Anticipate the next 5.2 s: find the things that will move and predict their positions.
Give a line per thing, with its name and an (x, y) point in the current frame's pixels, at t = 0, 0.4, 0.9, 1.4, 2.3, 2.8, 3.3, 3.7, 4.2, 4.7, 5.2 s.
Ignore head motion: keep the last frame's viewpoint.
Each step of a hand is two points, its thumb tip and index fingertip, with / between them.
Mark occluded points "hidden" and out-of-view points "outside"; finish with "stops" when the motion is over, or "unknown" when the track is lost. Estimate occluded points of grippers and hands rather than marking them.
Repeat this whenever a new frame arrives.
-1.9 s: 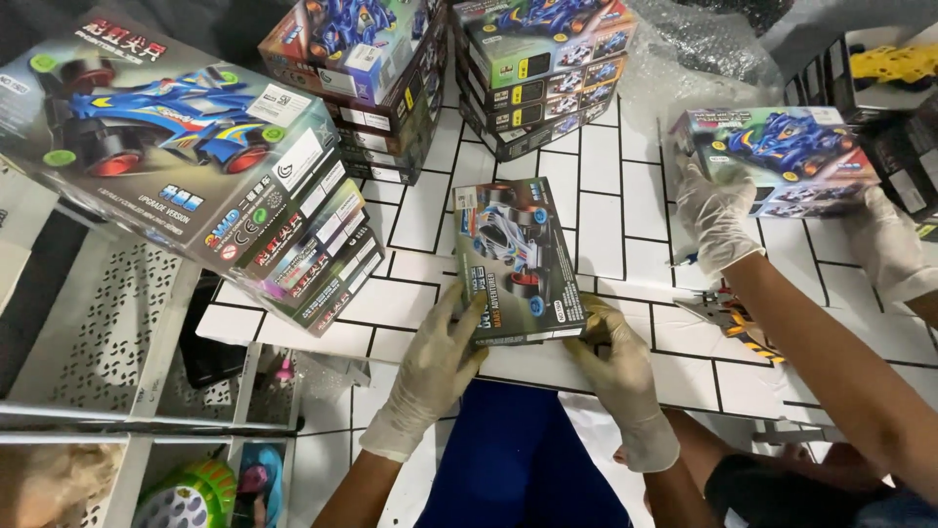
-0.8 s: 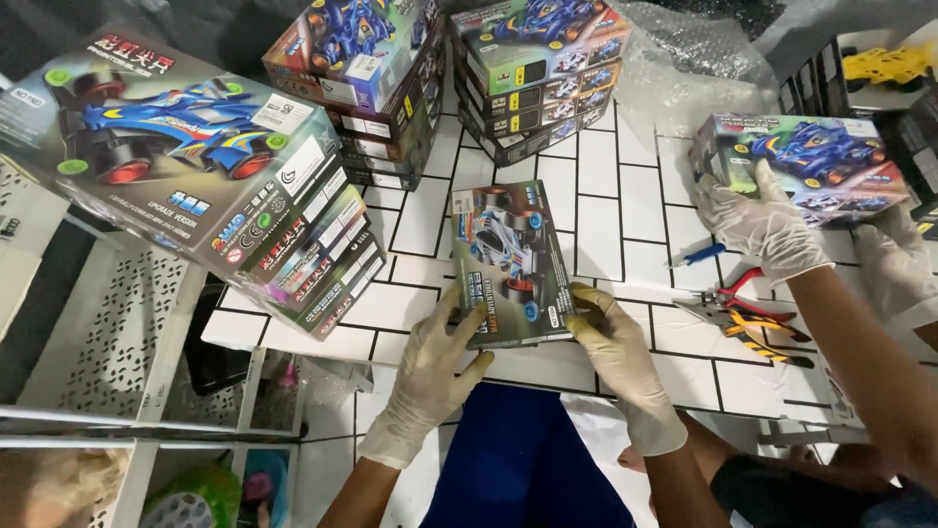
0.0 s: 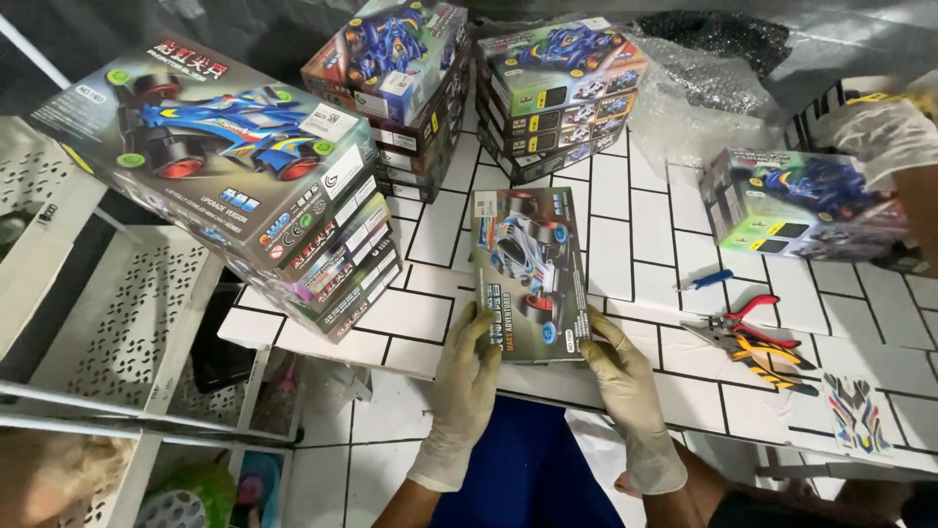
model kit box with white race car picture: (529, 274) (515, 272) (614, 38) (591, 34) stops
box lid with blue race car picture: (387, 51) (387, 51) (387, 51) (387, 51) (387, 47) (522, 168) (507, 281) (509, 287) (519, 292) (532, 284) (532, 281)
left hand: (494, 345)/(492, 313) (461, 342)/(443, 301) (477, 346)/(469, 315) (483, 341)/(474, 317) (483, 310)/(475, 298) (450, 295)/(458, 279) (440, 301)/(418, 281) (433, 295)/(423, 275) (432, 300)/(419, 276) (466, 343)/(440, 265) (486, 357)/(433, 269)
right hand: (583, 345)/(586, 317) (561, 352)/(569, 324) (587, 90)/(610, 93) (578, 86)/(606, 71) (421, 120)/(404, 56) (563, 249)/(585, 185) (544, 339)/(536, 313) (581, 275)/(583, 258) (618, 286)/(609, 258) (624, 302)/(616, 271) (630, 306)/(632, 265)

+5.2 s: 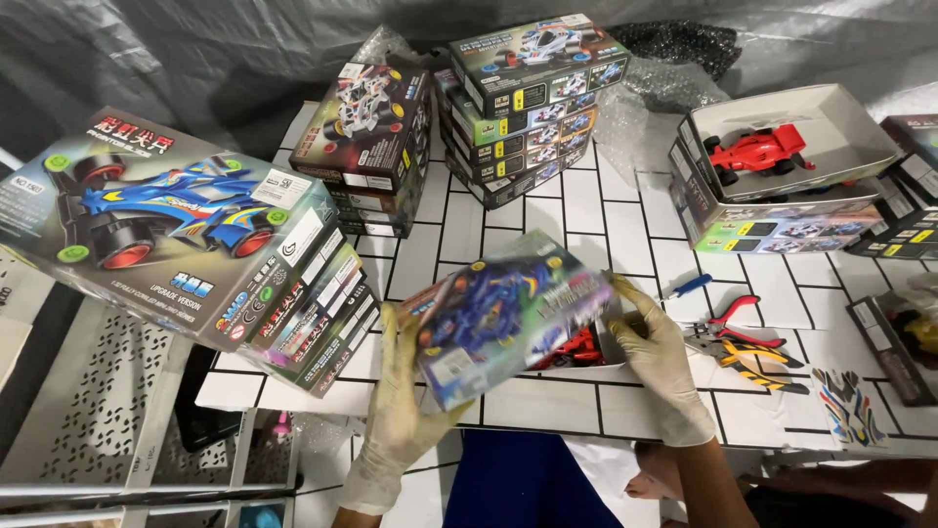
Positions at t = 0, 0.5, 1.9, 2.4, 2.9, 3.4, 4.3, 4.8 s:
box lid with blue race car picture: (509, 317) (455, 248) (488, 264) (479, 276) (524, 308) (549, 337) stops
grey cardboard box tray: (564, 337) (547, 322) (600, 306) (584, 291) (560, 244) (544, 242) stops
red toy car body shell: (575, 348) (575, 348) (565, 307) (544, 280) (523, 234) (517, 232) (525, 277) (523, 279)
black toy car chassis: hidden (553, 347) (565, 312) (544, 285) (521, 239) (517, 236) (525, 280) (523, 283)
blue and yellow sticker sheet: hidden hidden (639, 340) (609, 325) (570, 279) (519, 267) stops
left hand: (473, 397)/(407, 316) (386, 331)/(415, 304) (474, 331)/(472, 324) (473, 332)/(452, 327) (497, 355)/(476, 343) (506, 379)/(497, 379) (503, 324)/(484, 282) (499, 219)/(486, 207)
right hand: (612, 324)/(609, 283) (634, 340)/(631, 298) (691, 335)/(696, 307) (654, 329)/(661, 308) (598, 289)/(616, 257) (604, 363)/(586, 360) (593, 312)/(603, 301) (571, 221)/(579, 200)

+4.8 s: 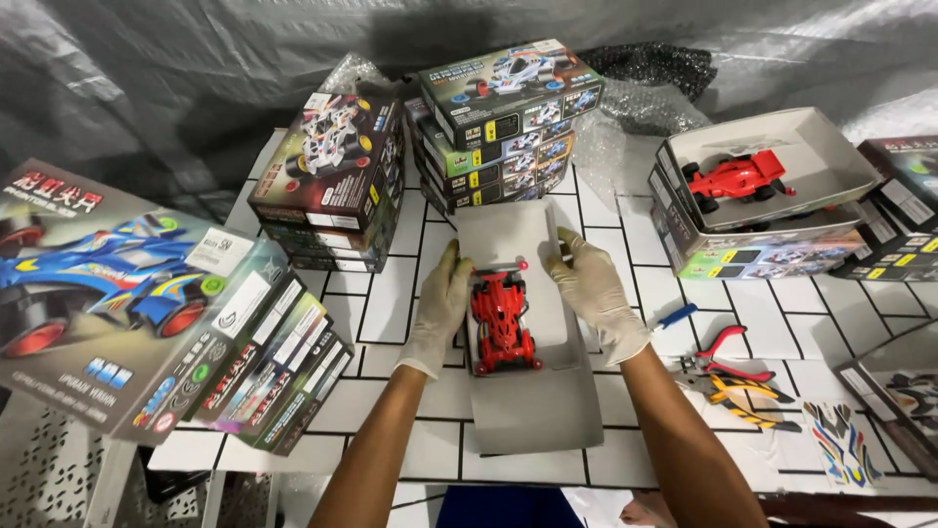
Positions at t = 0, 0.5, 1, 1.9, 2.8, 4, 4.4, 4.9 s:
red toy car body shell: (501, 318) (492, 312) (496, 313) (504, 308) (476, 271) (475, 271) (477, 271) (484, 268)
black toy car chassis: (501, 323) (493, 316) (496, 318) (503, 312) (476, 268) (470, 264) (468, 265) (476, 267)
left hand: (473, 258)/(461, 242) (470, 252)/(458, 230) (464, 253)/(449, 231) (494, 288)/(472, 230) (489, 277)/(468, 242) (435, 251)/(453, 232) (435, 252)/(451, 225) (449, 261)/(456, 259)
right hand: (549, 258)/(557, 234) (535, 245)/(543, 225) (499, 272)/(506, 266) (513, 259)/(509, 255) (526, 232)/(528, 230) (503, 292)/(510, 281) (508, 282)/(512, 272) (511, 272)/(516, 265)

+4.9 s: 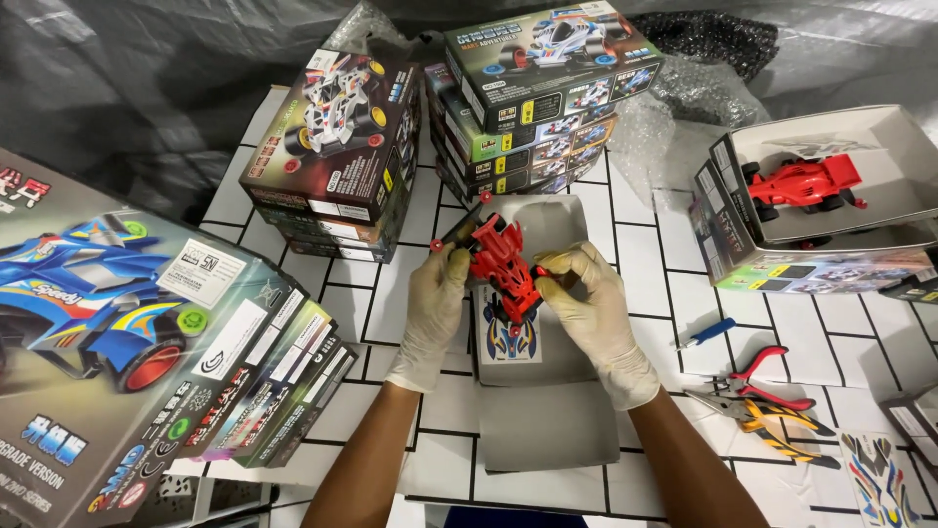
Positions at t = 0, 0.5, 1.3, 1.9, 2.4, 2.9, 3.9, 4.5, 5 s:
red toy car body shell: (503, 267) (521, 310) (520, 301) (528, 301) (549, 283) (512, 277) (496, 258) (533, 293) (576, 289)
black toy car chassis: (495, 267) (506, 309) (517, 291) (512, 285) (509, 322) stops
left hand: (466, 259)/(472, 254) (520, 279)/(502, 251) (537, 308)/(520, 260) (536, 298)/(515, 247) (539, 297)/(519, 247) (513, 285)/(510, 267) (509, 271)/(506, 260) (532, 297)/(528, 269) (519, 316)/(495, 259)
right hand: (536, 278)/(543, 271) (527, 278)/(548, 266) (536, 294)/(538, 291) (547, 269)/(551, 269) (576, 243)/(580, 240) (535, 260)/(547, 252) (559, 263)/(573, 257) (542, 279)/(557, 251) (573, 253)/(581, 227)

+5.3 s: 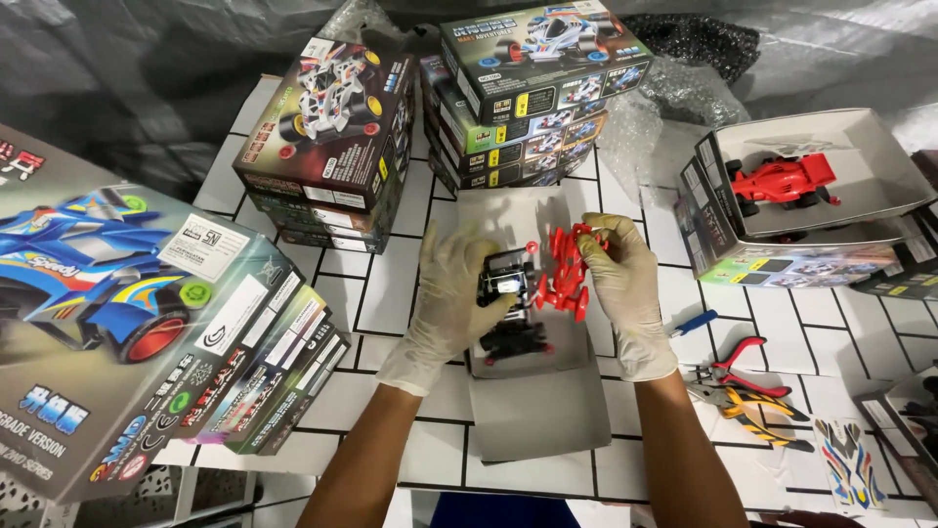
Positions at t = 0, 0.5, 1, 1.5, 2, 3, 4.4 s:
red toy car body shell: (564, 273) (541, 324) stops
black toy car chassis: (509, 302) (514, 292) (514, 290) (498, 293) (503, 313) (496, 325) (512, 322)
left hand: (512, 300)/(497, 251) (511, 286)/(485, 234) (516, 282)/(477, 223) (518, 275)/(492, 247) (522, 299)/(503, 257) (528, 295)/(522, 251) (533, 302)/(508, 240)
right hand: (578, 235)/(588, 217) (554, 246)/(553, 242) (525, 288)/(530, 269) (525, 269)/(540, 251) (517, 264)/(520, 269) (530, 262)/(533, 256) (535, 262)/(536, 257)

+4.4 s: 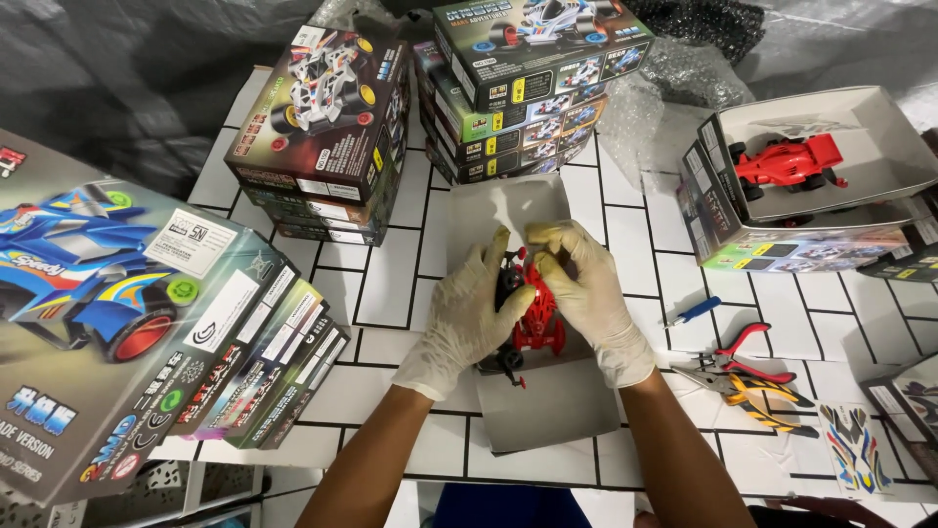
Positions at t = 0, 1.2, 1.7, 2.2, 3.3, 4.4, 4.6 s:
black toy car chassis: (510, 314) (468, 256) (465, 251) (463, 249) (485, 265) (473, 258) (480, 260)
left hand: (532, 293)/(506, 231) (472, 248)/(404, 201) (477, 247)/(403, 200) (471, 243)/(398, 199) (487, 266)/(438, 203) (466, 257)/(422, 198) (468, 255)/(441, 197)
right hand: (533, 253)/(534, 247) (509, 271)/(528, 284) (512, 281)/(518, 286) (511, 284)/(513, 275) (531, 275)/(529, 251) (529, 258)/(524, 257) (527, 261)/(522, 259)

